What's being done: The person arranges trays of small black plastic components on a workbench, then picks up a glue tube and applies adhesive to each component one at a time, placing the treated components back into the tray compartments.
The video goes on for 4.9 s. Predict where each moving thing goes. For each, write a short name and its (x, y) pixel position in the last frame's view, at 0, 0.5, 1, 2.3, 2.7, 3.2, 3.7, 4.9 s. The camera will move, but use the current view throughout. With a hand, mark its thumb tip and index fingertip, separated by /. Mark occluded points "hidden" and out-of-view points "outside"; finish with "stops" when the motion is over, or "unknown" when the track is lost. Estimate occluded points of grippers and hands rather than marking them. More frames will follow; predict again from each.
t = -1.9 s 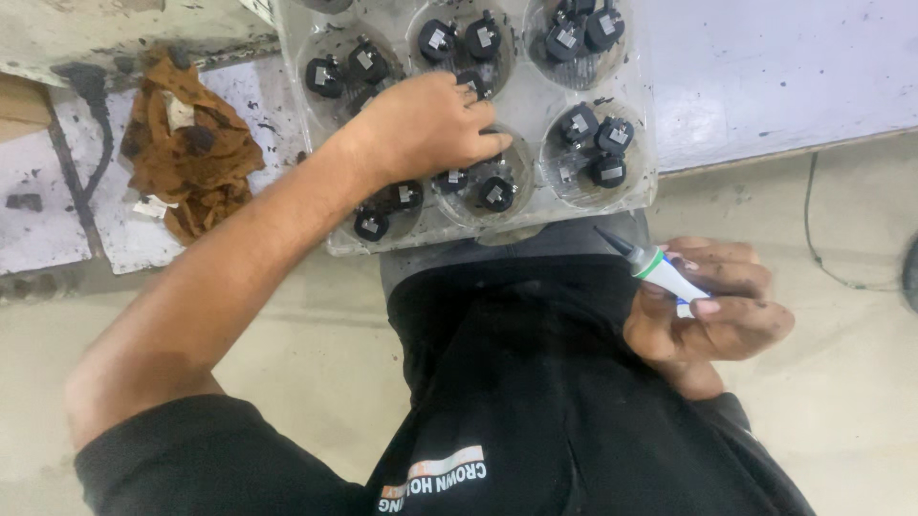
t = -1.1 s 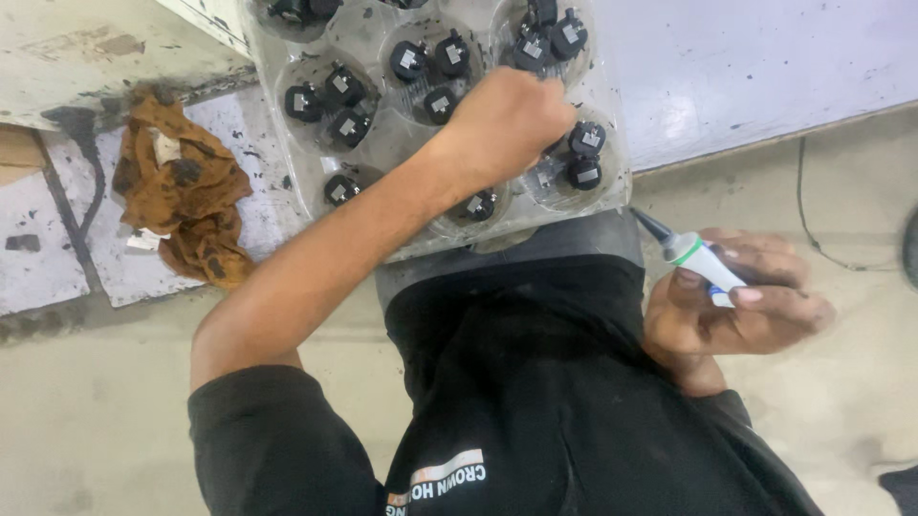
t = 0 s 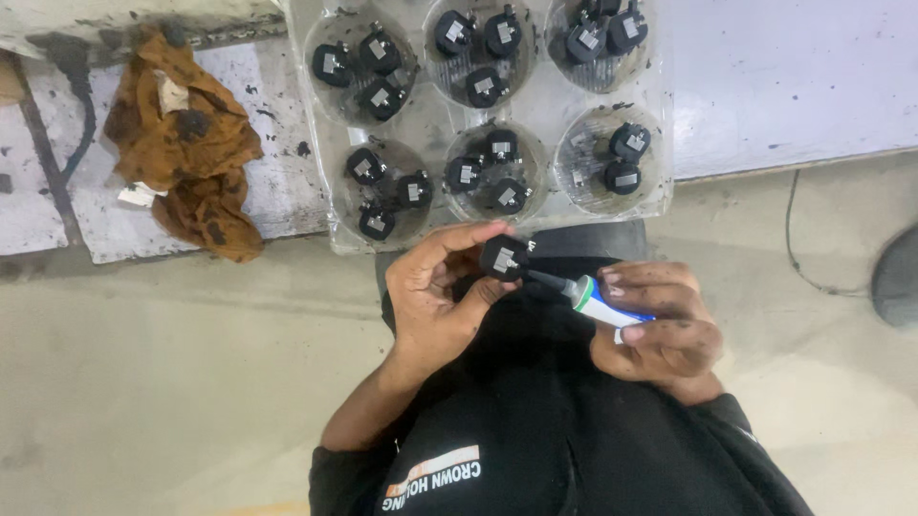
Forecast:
white glue tube with black nozzle: (595, 300) (588, 302) (588, 305) (593, 297) (708, 283) (734, 285) (751, 279) (593, 302)
small black plastic component: (503, 258) (511, 260) (507, 258) (523, 276) (535, 200) (557, 172) (578, 145) (578, 145)
small black plastic component: (621, 178) (621, 178) (621, 178) (621, 178) (621, 178) (621, 178) hidden (520, 254)
left hand: (508, 278)/(498, 227) (517, 283)/(508, 227) (518, 282)/(506, 225) (512, 294)/(527, 252) (535, 224)/(533, 173) (561, 150)/(570, 139) (627, 196)/(631, 193) (528, 273)/(523, 221)
right hand: (588, 316)/(632, 322) (584, 317)/(613, 332) (583, 325)/(616, 334) (594, 309)/(629, 317) (707, 372)/(760, 311) (731, 283)/(791, 315) (743, 276)/(804, 314) (583, 315)/(616, 331)

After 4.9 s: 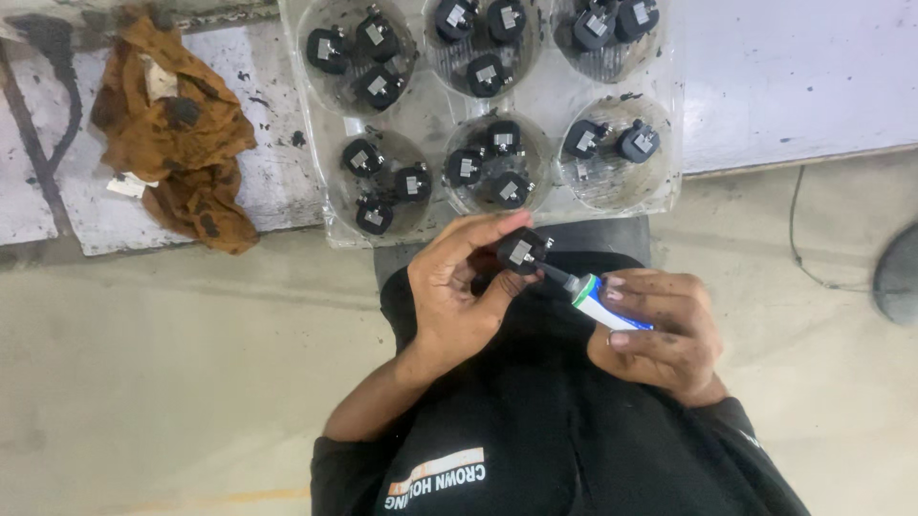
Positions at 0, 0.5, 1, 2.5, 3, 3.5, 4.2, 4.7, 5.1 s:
white glue tube with black nozzle: (595, 301) (597, 302) (616, 296) (764, 300) (767, 298) (758, 289) (612, 295) (602, 295) (605, 298)
small black plastic component: (521, 251) (520, 250) (534, 256) (615, 191) stops
small black plastic component: (638, 142) (638, 142) (638, 142) (638, 142) (644, 150) (655, 179) (520, 243) stops
left hand: (528, 270)/(524, 217) (533, 272)/(524, 216) (542, 282)/(535, 227) (592, 191)/(616, 175) (624, 170)/(623, 141) (629, 210)/(657, 160) (529, 261)/(518, 210) (534, 269)/(527, 211) (537, 270)/(525, 212)
right hand: (585, 314)/(618, 331) (590, 310)/(619, 334) (610, 303)/(652, 326) (753, 295)/(822, 338) (754, 296)/(820, 335) (747, 288)/(801, 318) (604, 302)/(656, 320) (599, 304)/(636, 328) (603, 311)/(637, 333)

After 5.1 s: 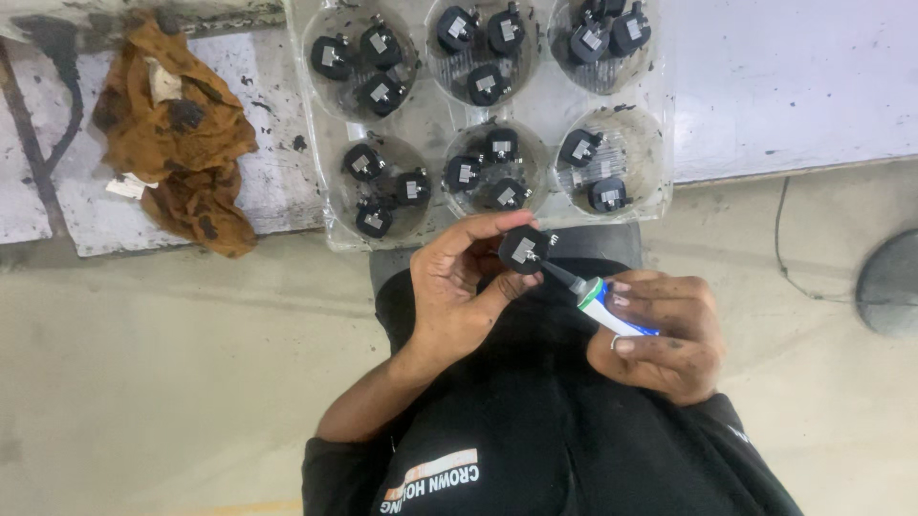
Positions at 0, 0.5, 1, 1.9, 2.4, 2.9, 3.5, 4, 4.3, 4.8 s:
white glue tube with black nozzle: (600, 304) (609, 295) (609, 299) (736, 305) (713, 303) (710, 287) (689, 289) (591, 300) (584, 312) (581, 312)
small black plastic component: (524, 249) (537, 258) (544, 273) (623, 133) (629, 140) (634, 147) stops
small black plastic component: (588, 42) (588, 42) (588, 42) (588, 42) (588, 42) (588, 42) (571, 114) (495, 261) (504, 265) (512, 266)
left hand: (533, 276)/(523, 219) (538, 285)/(539, 229) (536, 296)/(545, 250) (593, 147)/(641, 113) (608, 133)/(602, 134) (571, 32)/outside (583, 134)/(573, 57) (515, 282)/(489, 231) (516, 285)/(501, 238) (527, 290)/(514, 237)
right hand: (598, 316)/(631, 338) (608, 301)/(652, 322) (606, 312)/(649, 329) (742, 317)/(788, 340) (721, 304)/(771, 338) (701, 279)/(761, 314) (676, 286)/(732, 314) (598, 316)/(641, 321) (584, 350)/(627, 336) (577, 355)/(608, 343)

